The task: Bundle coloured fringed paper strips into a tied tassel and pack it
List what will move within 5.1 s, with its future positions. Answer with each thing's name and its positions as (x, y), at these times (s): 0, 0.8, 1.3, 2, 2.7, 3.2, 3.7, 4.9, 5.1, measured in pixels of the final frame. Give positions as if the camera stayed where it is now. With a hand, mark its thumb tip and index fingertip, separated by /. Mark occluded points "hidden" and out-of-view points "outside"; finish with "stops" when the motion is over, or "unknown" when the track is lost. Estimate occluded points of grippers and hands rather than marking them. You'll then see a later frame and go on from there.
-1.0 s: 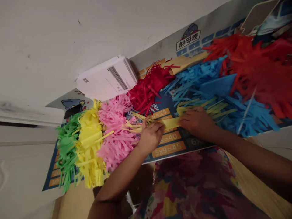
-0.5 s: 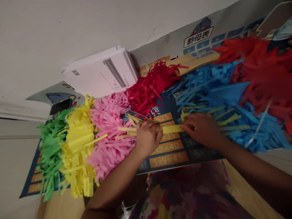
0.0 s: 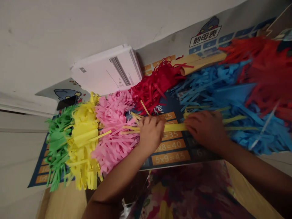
yellow fringed paper sheet: (174, 127) (173, 133) (173, 133) (173, 133) (172, 135) (172, 134) (172, 131) (188, 188) (182, 183)
left hand: (164, 126)/(164, 123) (164, 139)/(165, 139) (162, 135)/(160, 139) (169, 138)/(167, 137) (164, 138)/(163, 137) (163, 136)/(162, 137) (172, 137)/(169, 138) (185, 169)/(191, 167) (174, 162)/(180, 160)
right hand: (185, 124)/(186, 125) (188, 130)/(185, 131) (185, 127)/(186, 129) (181, 132)/(182, 134) (183, 131)/(183, 132) (182, 129)/(183, 130) (176, 135)/(175, 136) (185, 161)/(187, 166) (183, 160)/(181, 163)

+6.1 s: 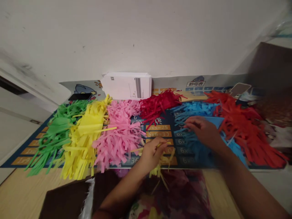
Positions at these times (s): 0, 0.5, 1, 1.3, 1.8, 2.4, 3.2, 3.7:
yellow fringed paper sheet: (160, 162) (169, 160) (171, 159) (170, 160) (172, 164) (180, 159) (183, 164) (178, 165)
white string: (229, 142) (225, 148) (226, 147) (226, 148) (226, 147) (229, 144) (229, 144) (220, 146)
left hand: (166, 143)/(168, 145) (175, 146)/(177, 149) (175, 151)/(176, 144) (175, 149)/(176, 148) (176, 149)/(178, 148) (178, 145)/(180, 145) (186, 148)/(183, 150) (183, 151)/(184, 153)
right hand: (187, 124)/(183, 125) (180, 146)/(180, 145) (179, 148)/(177, 147) (180, 148)/(178, 146) (182, 149)/(179, 145) (185, 147)/(180, 144) (187, 145)/(185, 147) (240, 115)/(243, 120)

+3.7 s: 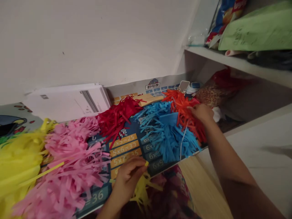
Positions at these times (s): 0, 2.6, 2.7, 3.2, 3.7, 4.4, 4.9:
yellow fringed paper sheet: (142, 184) hidden hidden hidden hidden (142, 193) (142, 193)
green fringed paper sheet: hidden outside outside outside hidden (44, 162) (89, 151)
left hand: (146, 165)/(147, 166) outside outside outside unknown

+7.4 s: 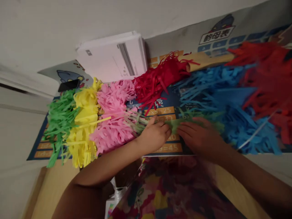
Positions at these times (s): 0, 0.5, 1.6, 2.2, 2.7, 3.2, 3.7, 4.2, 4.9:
green fringed paper sheet: (174, 126) (171, 125) (170, 123) (171, 124) (169, 123) stops
left hand: (169, 134)/(168, 134) (164, 130)/(163, 129) (161, 123)/(158, 128) (166, 129)/(165, 127) (162, 126)/(161, 128) (157, 124)/(156, 127) (157, 123)/(156, 124) (168, 126)/(165, 124) (159, 126)/(159, 127)
right hand: (184, 133)/(179, 133) (180, 127)/(179, 126) (181, 119)/(185, 123) (178, 125)/(178, 128) (177, 122)/(178, 125) (180, 120)/(181, 121) (180, 119)/(181, 119) (173, 120)/(175, 121) (179, 120)/(179, 123)

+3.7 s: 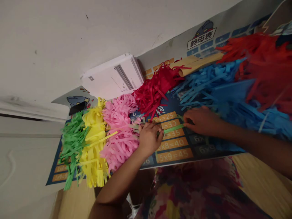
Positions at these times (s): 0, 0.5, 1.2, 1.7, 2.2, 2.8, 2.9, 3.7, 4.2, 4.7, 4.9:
green fringed paper sheet: (173, 128) (174, 129) (173, 129) (172, 130) (172, 128) (203, 183) (199, 180) (187, 161) (165, 165) (162, 166) (171, 160)
white string: (263, 122) (263, 122) (263, 122) (263, 122) (263, 122) (263, 122) (263, 122) (263, 122) (274, 102) (272, 108) (260, 128)
left hand: (162, 131)/(161, 132) (174, 133)/(170, 131) (165, 134)/(165, 134) (164, 132)/(165, 131) (172, 131)/(170, 132) (194, 163)/(194, 163) (193, 161)/(195, 160) (185, 150)/(187, 151) (161, 144)/(162, 140) (162, 142)/(166, 142) (172, 145)/(175, 143)
right hand: (185, 123)/(186, 123) (177, 125)/(179, 126) (184, 124)/(184, 127) (183, 125)/(182, 125) (173, 127)/(177, 129) (196, 164)/(192, 155) (194, 159)/(192, 151) (190, 142)/(191, 144) (176, 102)/(175, 103) (172, 118)/(171, 118) (184, 141)/(179, 140)

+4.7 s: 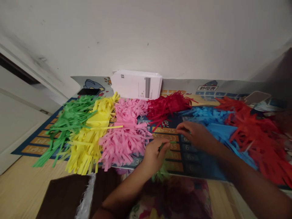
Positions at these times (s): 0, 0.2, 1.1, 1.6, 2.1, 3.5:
green fringed paper sheet: (162, 165) (172, 161) (183, 163) (182, 162) (191, 166) (181, 175)
white string: (246, 149) (237, 160) (240, 160) (240, 159) (239, 159) (184, 156)
left hand: (168, 144)/(170, 146) (176, 149)/(179, 148) (188, 160)/(189, 158) (192, 161)/(190, 158) (189, 159)/(196, 159) (191, 155)/(182, 153)
right hand: (178, 131)/(176, 131) (186, 149)/(182, 147) (193, 159)/(192, 156) (194, 158)/(190, 155) (198, 158)/(193, 154) (202, 167)/(199, 174)

